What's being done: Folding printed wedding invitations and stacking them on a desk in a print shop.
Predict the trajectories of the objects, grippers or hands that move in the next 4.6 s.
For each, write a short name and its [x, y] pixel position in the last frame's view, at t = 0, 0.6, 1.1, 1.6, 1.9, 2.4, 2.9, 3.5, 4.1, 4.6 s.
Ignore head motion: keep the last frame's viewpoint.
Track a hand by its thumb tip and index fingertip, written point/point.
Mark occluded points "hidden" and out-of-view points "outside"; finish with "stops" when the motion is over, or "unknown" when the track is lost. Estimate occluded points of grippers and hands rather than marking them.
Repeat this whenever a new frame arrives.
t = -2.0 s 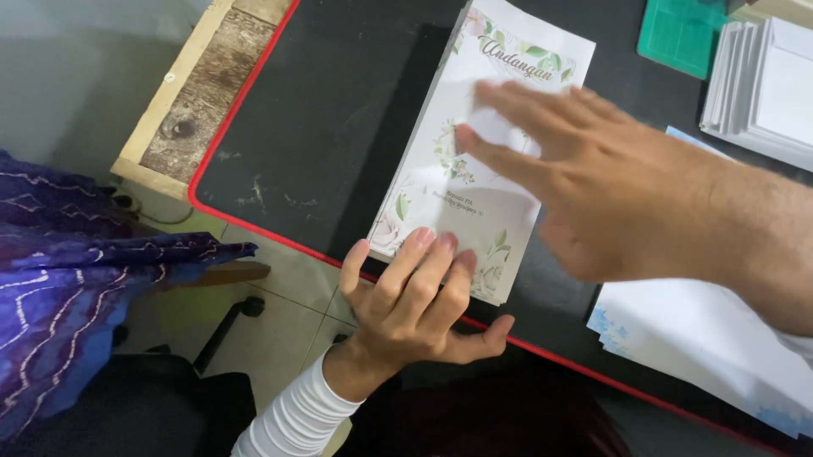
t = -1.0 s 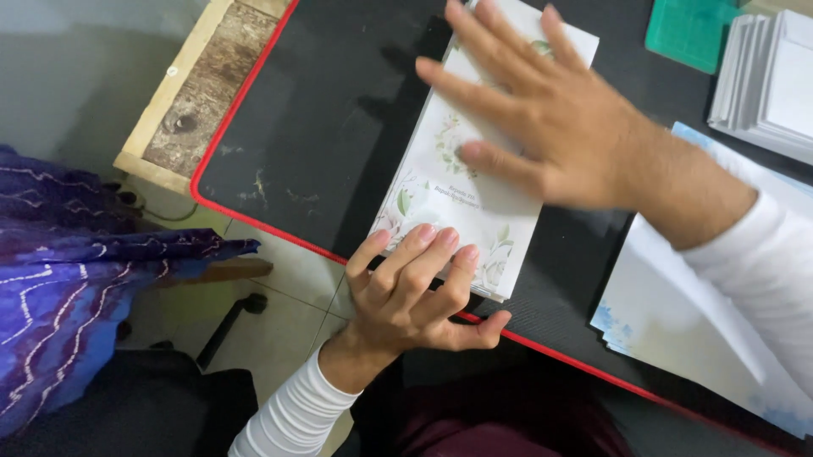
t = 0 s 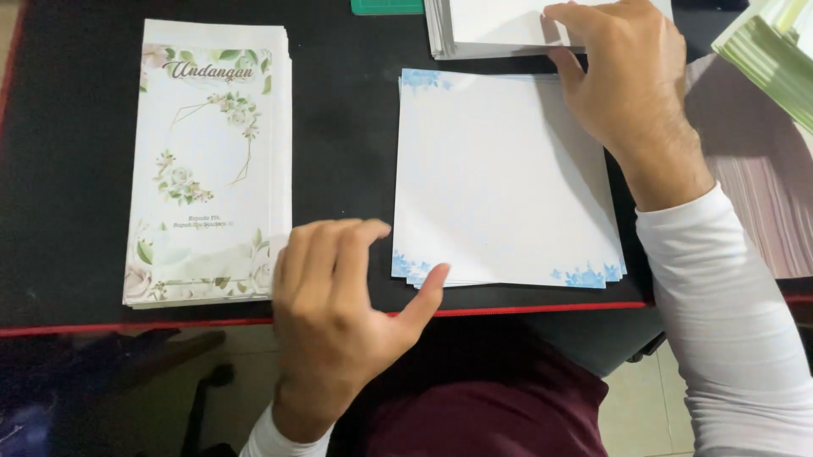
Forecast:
floral invitation card: [506, 178] [506, 173] [486, 175] [483, 178] [484, 183] [479, 183] [476, 191] [525, 201] [518, 206] [516, 233]
white envelope: [533, 19] [537, 20] [541, 14] [546, 7] outside outside [632, 89] hidden hidden hidden
left hand: [439, 259]/[377, 238] [420, 230]/[405, 209] [402, 226]/[378, 203] [399, 227]/[375, 206] [401, 231]/[375, 210] [397, 233]/[371, 215] [413, 259]/[394, 231] [502, 320]/[510, 283] [501, 305]/[499, 298] [484, 329]/[485, 325]
right hand: [560, 55]/[555, 20] [582, 33]/[585, 52] unknown

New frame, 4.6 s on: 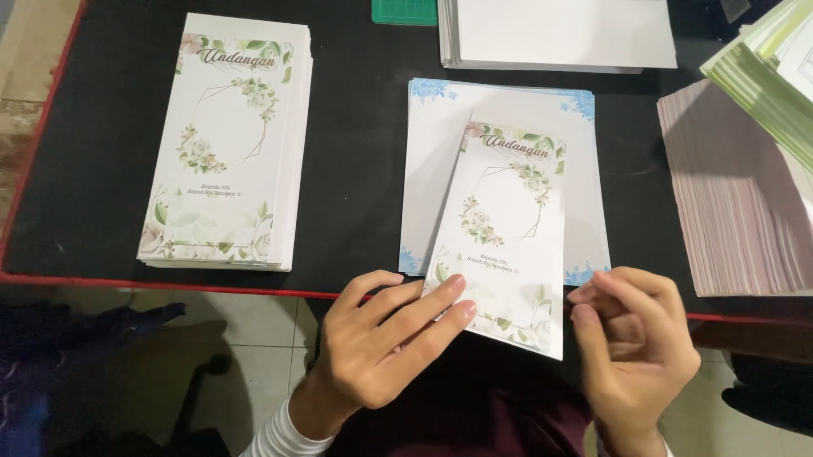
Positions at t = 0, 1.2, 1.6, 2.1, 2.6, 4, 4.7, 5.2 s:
floral invitation card: [504, 231] [225, 147] [230, 142] [201, 152] [231, 152] stops
floral invitation card: [438, 171] [438, 171] [438, 171] [438, 171] [438, 171] [438, 171] [497, 189] [491, 193]
white envelope: [564, 32] [564, 32] [564, 32] [564, 32] [564, 32] [564, 32] [552, 21] [608, 51]
left hand: [462, 312]/[464, 309] [178, 265]/[141, 230] [176, 262]/[153, 231] [177, 264]/[161, 240] [166, 269]/[162, 239] [267, 291]/[244, 275] [434, 234]/[402, 176] [421, 223]/[375, 183]
right hand: [584, 299]/[591, 273] [258, 128]/[292, 47] [270, 122]/[300, 42] [281, 93]/outside [237, 55]/[209, 28] [514, 83]/[506, 16] [593, 63]/[566, 40] [685, 6]/[668, 16]

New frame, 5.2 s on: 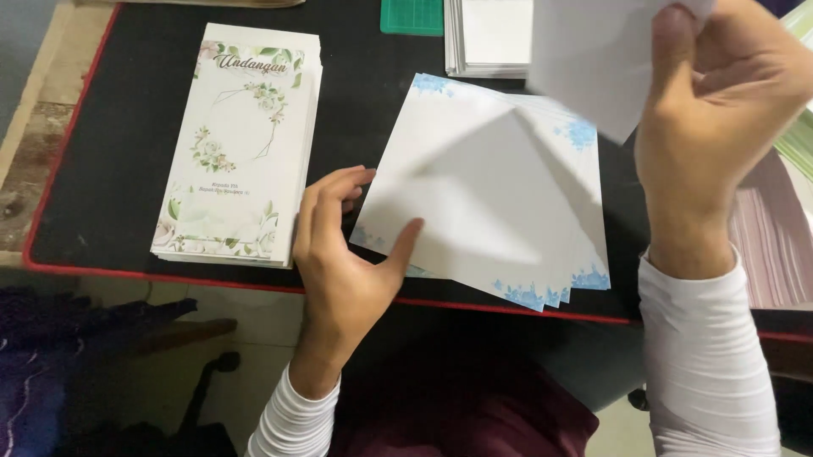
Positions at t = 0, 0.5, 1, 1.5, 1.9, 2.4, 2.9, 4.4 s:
floral invitation card: [480, 190] [463, 186] [514, 197] [519, 217] [511, 221] [507, 252] [526, 246] [227, 159]
white envelope: [603, 57] [552, 220] [562, 236] [564, 238] [557, 242] [555, 289] [588, 280] [290, 171]
left hand: [414, 219]/[369, 179] [399, 212]/[380, 189] [484, 330]/[489, 246] [480, 307]/[480, 275] [471, 292]/[469, 277] [453, 315]/[453, 297] [445, 321]/[448, 311] [170, 250]/[168, 254]
right hand: [666, 13]/[652, 22] [604, 201]/[619, 164] [586, 209]/[587, 183] [600, 216]/[586, 196] [602, 251]/[584, 219] [540, 243]/[540, 244] [538, 254]/[568, 239] [295, 178]/[253, 150]

